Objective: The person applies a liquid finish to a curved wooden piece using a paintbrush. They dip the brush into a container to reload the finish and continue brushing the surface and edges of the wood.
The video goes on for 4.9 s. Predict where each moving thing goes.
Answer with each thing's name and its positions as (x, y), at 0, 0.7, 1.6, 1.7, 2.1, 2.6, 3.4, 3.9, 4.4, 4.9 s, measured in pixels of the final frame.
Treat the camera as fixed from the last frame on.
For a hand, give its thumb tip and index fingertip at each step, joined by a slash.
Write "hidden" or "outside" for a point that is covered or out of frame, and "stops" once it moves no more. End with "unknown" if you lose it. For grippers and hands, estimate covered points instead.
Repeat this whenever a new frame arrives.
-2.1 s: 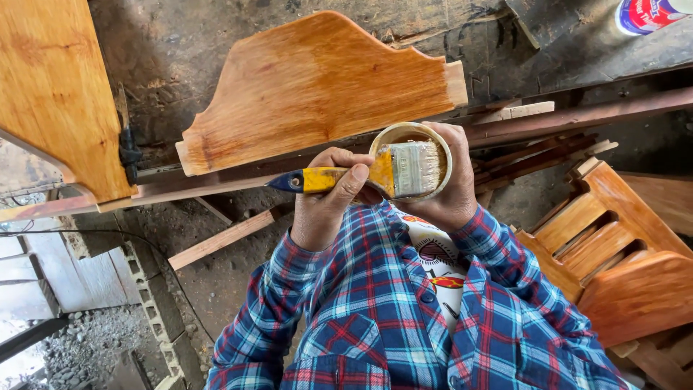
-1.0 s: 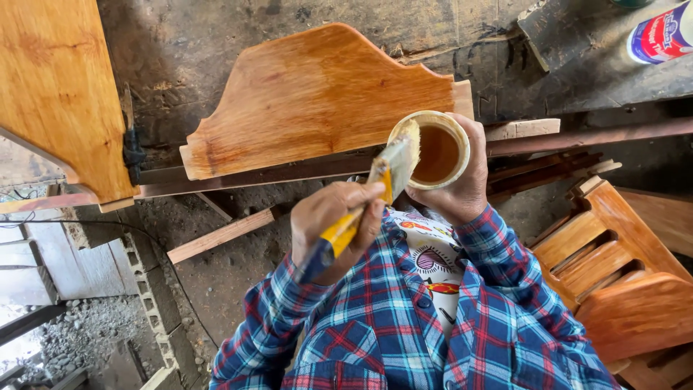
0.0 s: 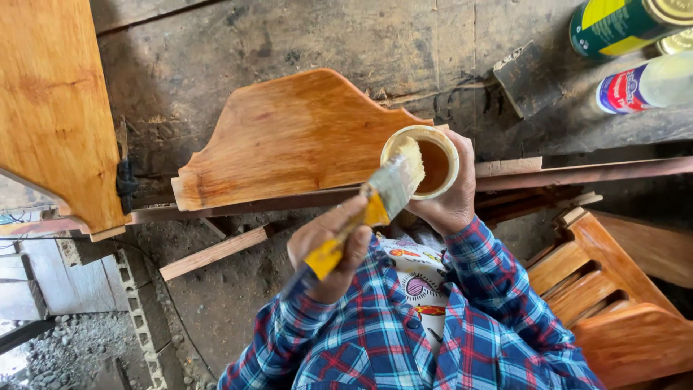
paintbrush with yellow and blue handle: (370, 208) (311, 140) (237, 186) (237, 182) (249, 144) (191, 161) (205, 160) (163, 185) (256, 159) (252, 157)
plastic cup of wood finish: (422, 163) (467, 72) (505, 13) (502, 16) (500, 25) stops
left hand: (365, 229)/(361, 201) (285, 154)/(289, 127) (214, 196)/(227, 190) (215, 189)/(226, 181) (242, 137)/(246, 133) (191, 151)/(195, 147) (205, 154)/(210, 151) (170, 173)/(173, 171) (253, 154)/(259, 153) (247, 153)/(256, 151)
right hand: (386, 187)/(433, 133) (424, 98)/(480, 33) (450, 32)/(499, 0) (448, 34)/(491, 2) (492, 62)/(530, 59) (495, 194)/(513, 182) (470, 141)/(475, 126) (468, 137)/(469, 136) (462, 141)/(463, 143) (466, 137)/(467, 138)

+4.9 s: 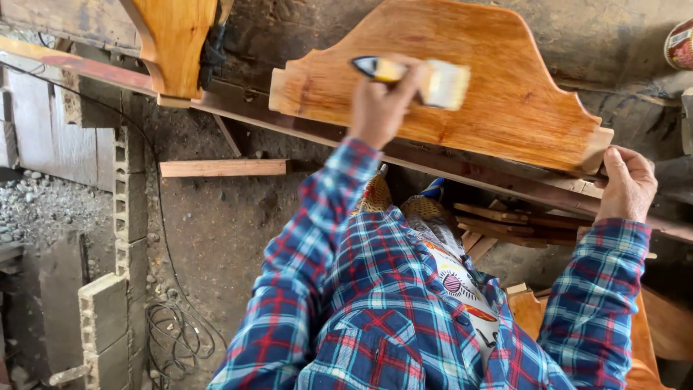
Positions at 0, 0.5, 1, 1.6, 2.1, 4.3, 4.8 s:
paintbrush with yellow and blue handle: (414, 78) (265, 58) (304, 63) (350, 82) (327, 84) (236, 92) (231, 99)
left hand: (415, 70)/(419, 72) (277, 49)/(275, 50) (307, 54)/(311, 55) (353, 76)/(357, 78) (334, 74)/(337, 79) (246, 82)/(245, 80) (237, 93)/(236, 93)

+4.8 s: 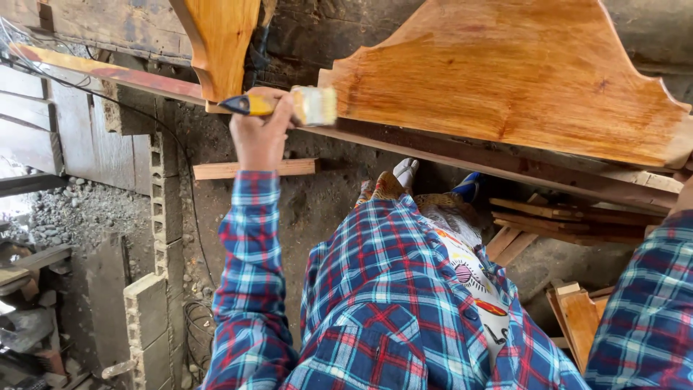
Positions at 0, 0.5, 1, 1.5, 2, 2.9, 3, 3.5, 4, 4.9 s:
paintbrush with yellow and blue handle: (281, 106) (472, 118) (283, 97) (417, 25) (396, 14) (494, 14) (426, 12) (492, 9) (289, 85) outside
left hand: (287, 100)/(286, 100) (483, 112)/(479, 118) (291, 86)/(293, 90) (434, 17)/(424, 26) (407, 7)/(404, 7) (503, 4)/(497, 7) (436, 1)/(432, 4) outside/(497, 4) (287, 69)/(288, 75) outside

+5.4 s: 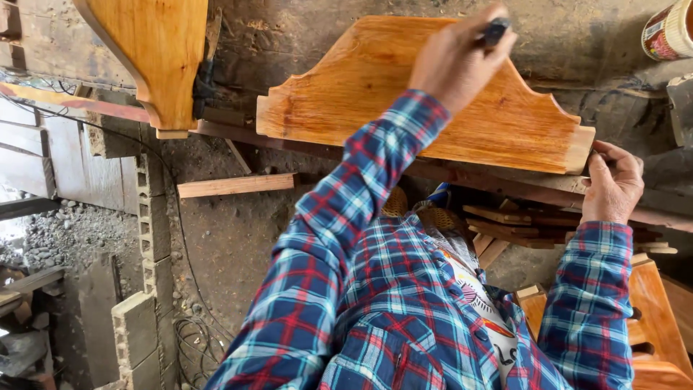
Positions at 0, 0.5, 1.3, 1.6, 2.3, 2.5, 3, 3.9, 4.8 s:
paintbrush with yellow and blue handle: (489, 35) (287, 15) (415, 31) (354, 28) (309, 67) (247, 115) (322, 48) (358, 102) (315, 138)
left hand: (502, 33)/(497, 29) (299, 8)/(296, 11) (426, 24)/(421, 23) (369, 19)/(366, 19) (307, 58)/(312, 60) (242, 104)/(248, 106) (314, 38)/(325, 48) (369, 105)/(368, 107) (326, 133)/(331, 136)

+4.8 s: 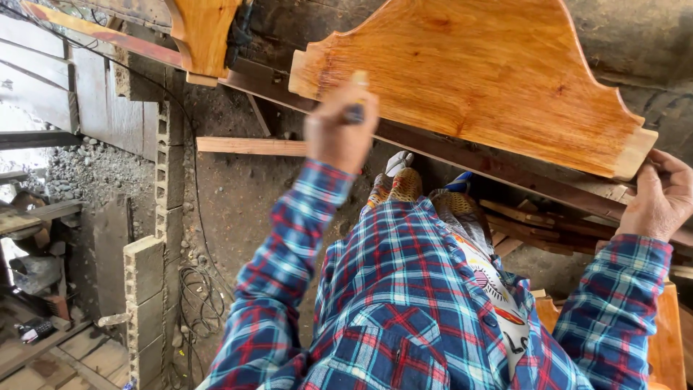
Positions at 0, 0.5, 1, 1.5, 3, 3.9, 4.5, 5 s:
paintbrush with yellow and blue handle: (355, 100) (380, 110) (434, 109) (537, 114) (573, 56) outside (448, 3) (620, 121)
left hand: (367, 96)/(372, 100) (386, 107)/(385, 103) (441, 103)/(438, 119) (548, 110)/(541, 109) (574, 71)/(579, 63) outside outside (622, 124)/(627, 122)

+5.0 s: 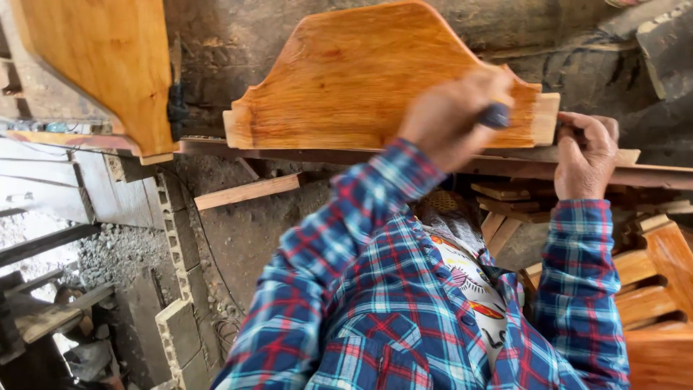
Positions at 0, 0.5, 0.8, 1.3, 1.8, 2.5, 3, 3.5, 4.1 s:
paintbrush with yellow and blue handle: (494, 104) (294, 93) (249, 69) (313, 68) (383, 59) (244, 112) (221, 139) (399, 152) (294, 119)
left hand: (496, 106)/(500, 103) (296, 82)/(294, 87) (254, 57)/(253, 64) (328, 62)/(325, 67) (396, 58)/(390, 64) (252, 101)/(254, 114) (235, 124)/(231, 129) (402, 155)/(402, 140) (302, 113)/(306, 116)

